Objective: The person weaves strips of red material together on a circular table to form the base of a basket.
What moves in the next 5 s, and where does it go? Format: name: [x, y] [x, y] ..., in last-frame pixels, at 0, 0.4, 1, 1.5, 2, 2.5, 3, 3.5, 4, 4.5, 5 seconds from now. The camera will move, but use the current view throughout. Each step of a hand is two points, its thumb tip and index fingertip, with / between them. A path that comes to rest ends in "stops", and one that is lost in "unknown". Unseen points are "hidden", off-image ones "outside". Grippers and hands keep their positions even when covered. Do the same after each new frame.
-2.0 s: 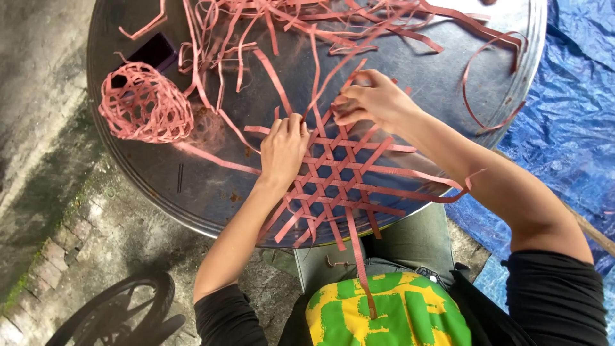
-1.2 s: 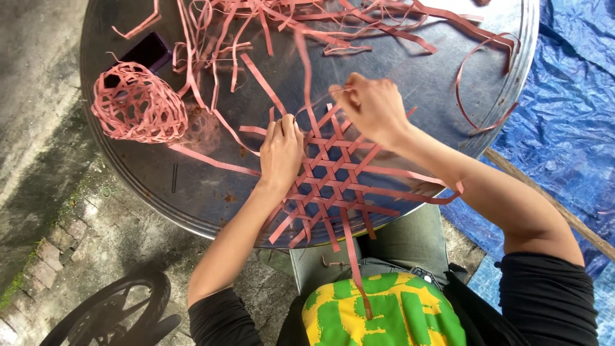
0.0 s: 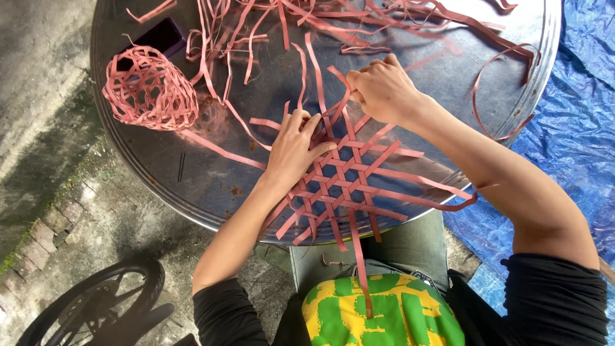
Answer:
flat red woven lattice basket base: [332, 172] [335, 173] [334, 172] [325, 169] [325, 169] [326, 169] [329, 171] [326, 159] [322, 166] [328, 167] [327, 164]
left hand: [335, 144]/[317, 113] [335, 143]/[328, 111] [337, 147]/[331, 119] [273, 125]/[295, 118] [303, 135]/[304, 119] [300, 131]/[299, 102] [322, 156]/[308, 109] [316, 158]/[280, 127] [288, 169]/[278, 138] [310, 149]/[285, 114] [309, 145]/[285, 110]
right hand: [369, 90]/[365, 100] [355, 109]/[381, 101] [364, 129]/[369, 120] [351, 120]/[357, 102] [340, 124]/[353, 106] [327, 107]/[324, 94] [337, 131]/[327, 105] [373, 170]/[357, 153] [343, 180]/[321, 145] [319, 120]/[313, 110] [307, 101]/[288, 95]

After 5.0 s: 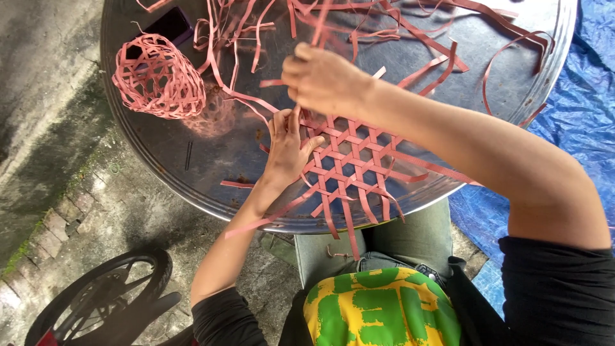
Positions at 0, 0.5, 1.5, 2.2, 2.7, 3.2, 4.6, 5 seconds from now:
left hand: [323, 139]/[299, 103] [321, 133]/[306, 115] [322, 135]/[305, 101] [322, 135]/[310, 101] [321, 134]/[307, 98] [322, 136]/[313, 96] [320, 145]/[320, 106] [320, 112]/[321, 104]
right hand: [322, 94]/[303, 87] [343, 101]/[343, 103] [316, 102]/[308, 100] [321, 102]/[318, 98] [318, 97]/[316, 95] [329, 111]/[313, 101] [374, 296]/[410, 303] [401, 331]/[441, 320]

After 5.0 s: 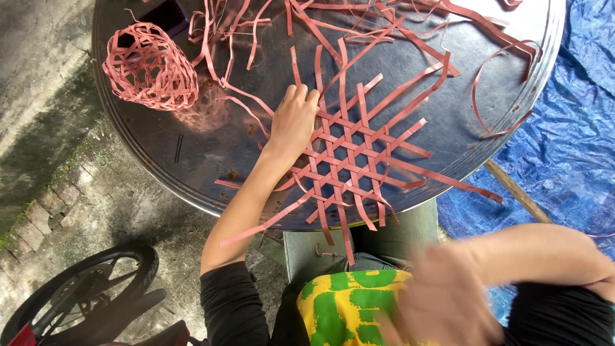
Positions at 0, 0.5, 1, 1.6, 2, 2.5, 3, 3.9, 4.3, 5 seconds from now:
flat red woven lattice basket base: [344, 155] [346, 150] [338, 156] [341, 157] [341, 158] [343, 156] [339, 153] [337, 153] [335, 154] [327, 147]
left hand: [313, 107]/[314, 99] [312, 105]/[314, 100] [319, 109]/[313, 103] [337, 128]/[317, 103] [340, 148]/[314, 96] [339, 146]/[319, 108] [321, 116]/[319, 91] [321, 116]/[321, 107] [333, 114]/[337, 103] [322, 100]/[313, 97]
right hand: [383, 321]/[422, 311] [328, 64]/[334, 35] [320, 146]/[315, 144] [342, 80]/[342, 73] [339, 94]/[319, 86] [354, 99]/[359, 99] [355, 91]/[359, 105] [348, 100]/[354, 104] [361, 92]/[358, 78] [331, 98]/[346, 102]

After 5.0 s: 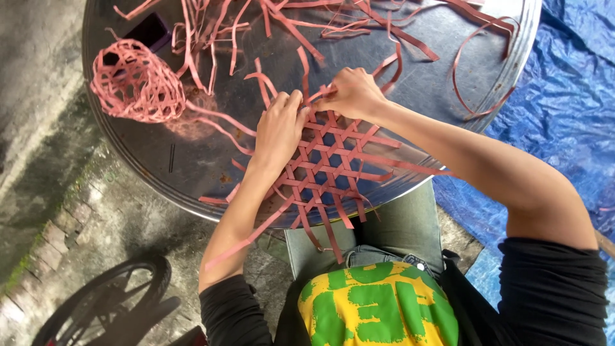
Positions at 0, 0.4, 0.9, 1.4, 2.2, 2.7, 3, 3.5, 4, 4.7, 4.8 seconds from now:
left hand: [308, 111]/[299, 109] [311, 112]/[311, 92] [307, 120]/[315, 106] [305, 110]/[309, 103] [308, 117]/[311, 113] [316, 173]/[306, 109] [305, 159]/[296, 92] [313, 152]/[293, 106] [310, 158]/[295, 112] [294, 118]/[302, 97] [311, 114]/[322, 94]
right hand: [319, 107]/[334, 109] [320, 99]/[322, 98] [322, 105]/[315, 72] [332, 128]/[321, 118] [320, 134]/[308, 93] [329, 108]/[339, 98] [322, 87]/[322, 76] [318, 85]/[333, 85] [339, 100]/[339, 90] [337, 107]/[335, 91] [333, 105]/[333, 87]

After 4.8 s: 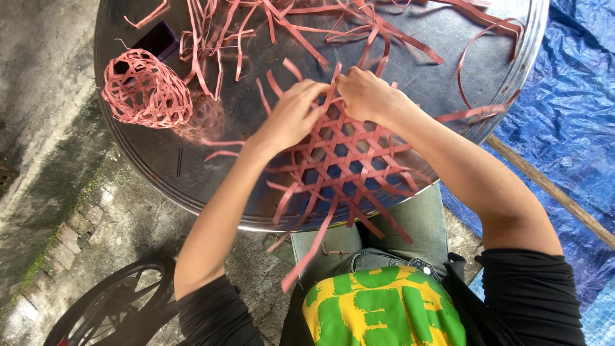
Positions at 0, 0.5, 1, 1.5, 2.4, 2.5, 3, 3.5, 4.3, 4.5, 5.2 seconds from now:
flat red woven lattice basket base: [335, 152] [336, 154] [341, 153] [337, 157] [338, 159] [339, 158] [339, 142] [337, 141] [338, 138] [340, 139] [345, 141]
left hand: [323, 113]/[334, 94] [337, 116]/[333, 102] [333, 98]/[332, 95] [337, 103]/[336, 99] [350, 130]/[348, 100] [353, 128]/[346, 108] [329, 108]/[304, 105] [326, 113]/[300, 100] [320, 94]/[331, 90] [315, 99]/[337, 87] [323, 98]/[336, 93]
right hand: [345, 104]/[344, 87] [342, 100]/[330, 96] [362, 94]/[363, 72] [353, 123]/[341, 114] [367, 107]/[375, 117] [368, 107]/[382, 110] [350, 90]/[342, 91] [352, 83]/[344, 95] [356, 70]/[355, 59] [337, 75]/[356, 73] [359, 71]/[360, 40]

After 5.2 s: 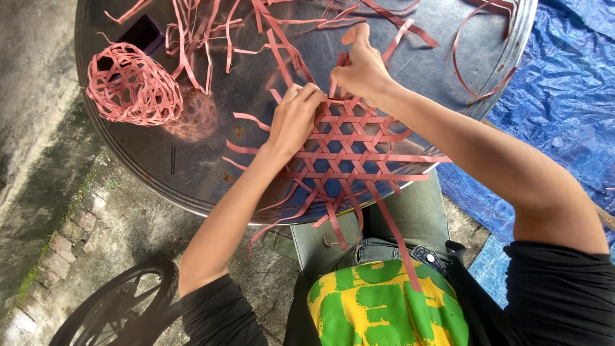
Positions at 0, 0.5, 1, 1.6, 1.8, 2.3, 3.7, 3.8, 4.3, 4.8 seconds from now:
flat red woven lattice basket base: [334, 147] [335, 151] [333, 151] [330, 153] [327, 155] [329, 156] [330, 154] [329, 153] [325, 153] [322, 154]
left hand: [310, 104]/[323, 99] [313, 109]/[323, 99] [311, 109]/[322, 103] [317, 104]/[324, 107] [323, 106]/[319, 109] [325, 107]/[320, 108] [334, 105]/[326, 104] [334, 105]/[325, 104] [332, 106]/[324, 93] [327, 107]/[328, 104]
right hand: [345, 77]/[344, 45] [358, 87]/[340, 95] [348, 96]/[342, 86] [351, 108]/[347, 119] [341, 93]/[338, 95] [348, 111]/[353, 110] [343, 70]/[340, 68] [335, 80]/[338, 69] [332, 106]/[329, 97] [336, 107]/[334, 98]

